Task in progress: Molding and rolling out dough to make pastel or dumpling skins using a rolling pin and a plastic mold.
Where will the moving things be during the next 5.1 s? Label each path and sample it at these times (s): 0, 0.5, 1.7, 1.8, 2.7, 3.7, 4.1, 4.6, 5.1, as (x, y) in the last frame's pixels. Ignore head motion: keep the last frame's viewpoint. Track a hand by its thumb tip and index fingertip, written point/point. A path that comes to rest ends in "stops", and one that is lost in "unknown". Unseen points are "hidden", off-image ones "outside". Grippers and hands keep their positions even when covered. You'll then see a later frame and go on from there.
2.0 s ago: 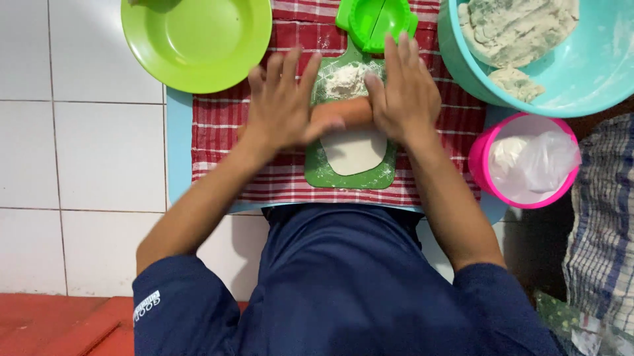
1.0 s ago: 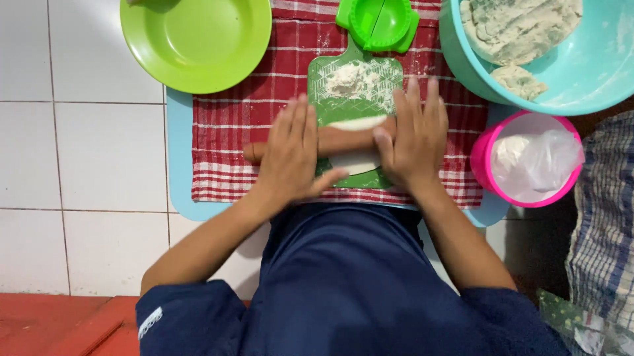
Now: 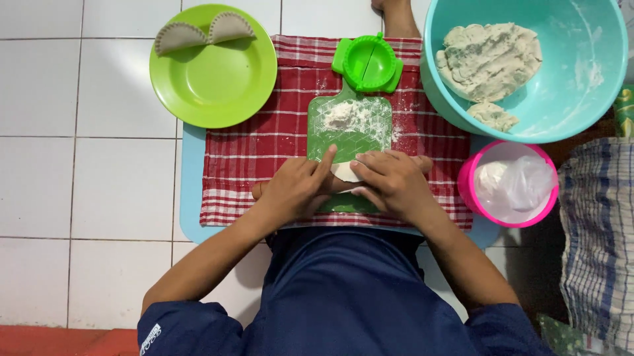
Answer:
wooden rolling pin: (343, 179) (340, 180) (331, 158) (324, 125) (338, 146) (342, 174) (340, 146) (354, 190) (348, 186)
flat dough skin: (347, 172) (349, 170) (371, 188) (350, 165) (345, 163) (353, 167) (349, 166) (364, 189) (345, 181)
left hand: (324, 197)/(332, 151) (322, 195)/(334, 139) (298, 174)/(279, 138) (296, 162)/(280, 129) (334, 155)/(314, 128) (353, 213)/(320, 153) (346, 156)/(307, 104) (350, 263)/(325, 180) (320, 204)/(325, 159)
right hand: (353, 187)/(350, 165) (366, 175)/(360, 165) (411, 148)/(433, 125) (381, 147)/(373, 150) (362, 124)/(378, 102) (370, 177)/(399, 139) (363, 125)/(386, 89) (388, 207)/(408, 182) (357, 203)/(352, 173)

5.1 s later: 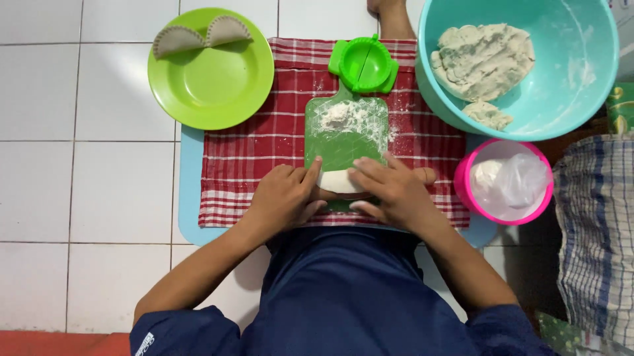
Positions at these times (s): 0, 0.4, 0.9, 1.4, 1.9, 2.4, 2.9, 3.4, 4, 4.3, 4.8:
wooden rolling pin: (345, 186) (343, 187) (328, 197) (319, 130) (338, 145) (348, 171) (337, 143) (338, 138) (353, 185) (359, 191) (354, 199)
flat dough skin: (342, 181) (337, 176) (392, 155) (348, 168) (349, 170) (347, 156) (347, 167) (350, 166) (351, 159) (353, 154) (343, 163)
left hand: (318, 204)/(321, 159) (316, 200)/(326, 147) (290, 164)/(289, 170) (284, 145)/(271, 127) (315, 169)/(305, 143) (344, 200)/(311, 153) (335, 143)/(298, 97) (330, 132)/(309, 93) (343, 227)/(318, 172) (342, 244)/(325, 191) (340, 216)/(333, 186)
right hand: (354, 203)/(349, 173) (356, 175)/(349, 169) (424, 134)/(414, 137) (373, 153)/(372, 147) (389, 126)/(396, 116) (377, 172)/(400, 138) (362, 115)/(386, 81) (359, 103)/(384, 68) (375, 197)/(407, 158) (399, 204)/(413, 182) (351, 165)/(363, 147)

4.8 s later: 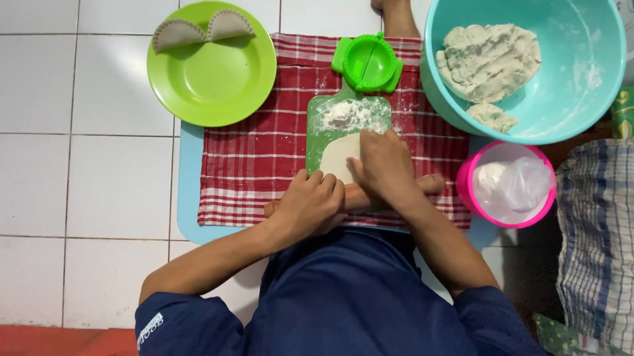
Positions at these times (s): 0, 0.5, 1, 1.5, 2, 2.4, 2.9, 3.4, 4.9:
wooden rolling pin: (355, 197) (354, 196) (353, 203) (339, 185) (331, 138) (337, 142) (338, 143) (343, 172) (353, 201)
flat dough skin: (344, 160) (340, 161) (358, 172) (395, 145) (351, 161) (348, 162) (347, 160) (348, 151) (340, 162)
left hand: (341, 213)/(333, 183) (341, 215)/(332, 190) (340, 200)/(332, 189) (315, 193)/(303, 161) (310, 162)/(301, 129) (330, 159)/(315, 135) (347, 153)/(316, 103) (353, 228)/(323, 153) (340, 210)/(334, 184)
right hand: (352, 162)/(364, 145) (357, 140)/(362, 137) (374, 167)/(369, 162) (412, 145)/(406, 133) (406, 159)/(418, 142) (365, 117)/(380, 92) (369, 122)/(389, 90) (367, 179)/(399, 140) (352, 162)/(360, 134)

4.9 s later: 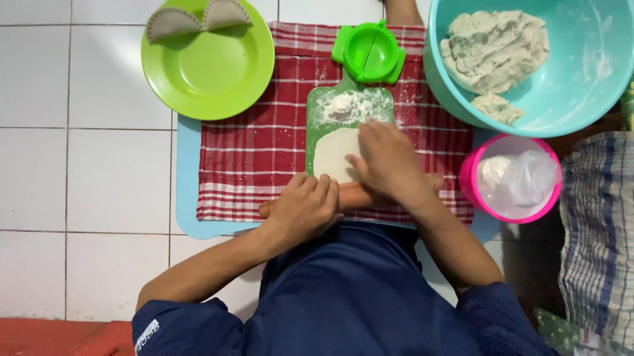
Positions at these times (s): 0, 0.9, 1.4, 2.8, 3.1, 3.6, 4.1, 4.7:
wooden rolling pin: (352, 196) (354, 198) (341, 194) (280, 119) stops
flat dough skin: (339, 156) (335, 164) (401, 147) (373, 152) (375, 167) (398, 160) (384, 163) (403, 151)
green plastic dumpling mold: (369, 52) (369, 52) (369, 52) (369, 52) (369, 52) (369, 58) (365, 65) (373, 48)
left hand: (339, 205)/(332, 178) (344, 211)/(334, 188) (326, 202)/(316, 172) (358, 157)/(353, 159) (370, 120)/(363, 112) (360, 49)/(353, 41) (355, 35)/(354, 28) (347, 40)/(350, 19)
right hand: (351, 156)/(359, 127) (345, 152)/(344, 150) (409, 139)/(403, 140) (392, 149)/(387, 142) (439, 142)/(381, 125) (466, 141)/(397, 106) (446, 141)/(390, 120) (460, 141)/(422, 114)

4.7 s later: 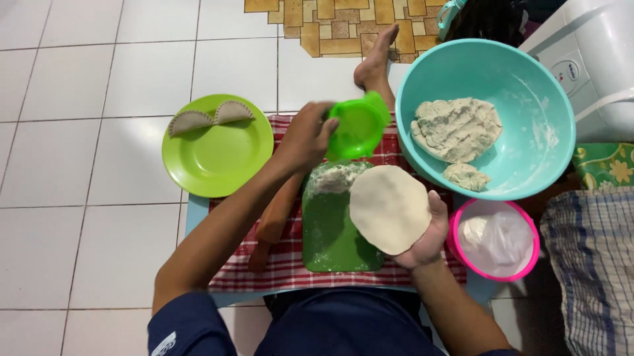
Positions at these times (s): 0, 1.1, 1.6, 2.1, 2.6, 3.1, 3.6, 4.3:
flat dough skin: (389, 210) (348, 190) (341, 201) (349, 192) (336, 177) (343, 164) (323, 195) (349, 215)
green plastic dumpling mold: (357, 128) (353, 153) (334, 177) (315, 199) (356, 174) (352, 185) (340, 206) (350, 222)
left hand: (334, 124)/(336, 108) (321, 183)/(323, 164) (326, 194)/(331, 178) (296, 173)/(326, 169) (322, 179)/(332, 177) (335, 177)/(338, 157) (285, 164)/(327, 186) (324, 183)/(348, 204)
right hand: (438, 198)/(403, 177) (351, 170)/(355, 143) (347, 169)/(350, 166) (377, 159)/(381, 155) (345, 182)/(356, 160) (343, 207)/(355, 176) (327, 219)/(344, 198) (342, 234)/(356, 206)

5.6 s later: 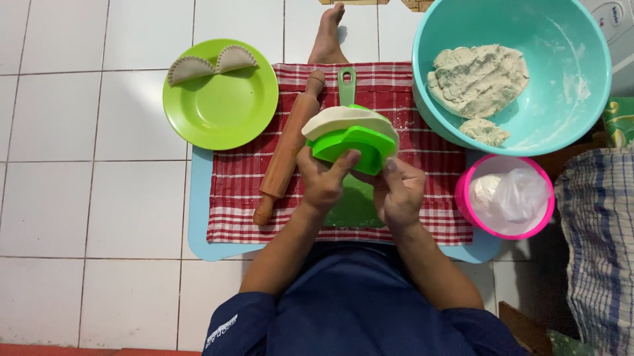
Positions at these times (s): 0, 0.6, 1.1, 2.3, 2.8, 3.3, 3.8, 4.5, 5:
flat dough skin: (349, 123) (358, 142) (372, 148) hidden hidden (360, 135) (372, 109) (341, 153) (371, 145)
green plastic dumpling mold: (352, 146) (344, 156) (368, 154) (368, 155) (365, 126) (361, 128) (358, 116) (343, 155) (360, 129)
dough trimmings: hidden (398, 143) (390, 158) (499, 61) stops
left hand: (353, 154)/(343, 138) (368, 156)/(351, 134) (356, 157)/(373, 134) (374, 170)/(364, 144) (375, 172)/(352, 115) (342, 147)/(338, 110) (315, 133)/(334, 129) (325, 137)/(329, 158) (359, 129)/(362, 138)
right hand: (386, 166)/(369, 157) (409, 140)/(406, 141) (374, 154)/(377, 136) (451, 140)/(462, 77) (359, 173)/(385, 125) (386, 148)/(375, 145) (385, 142)/(375, 115) (379, 145)/(385, 118) (379, 139)/(370, 132)

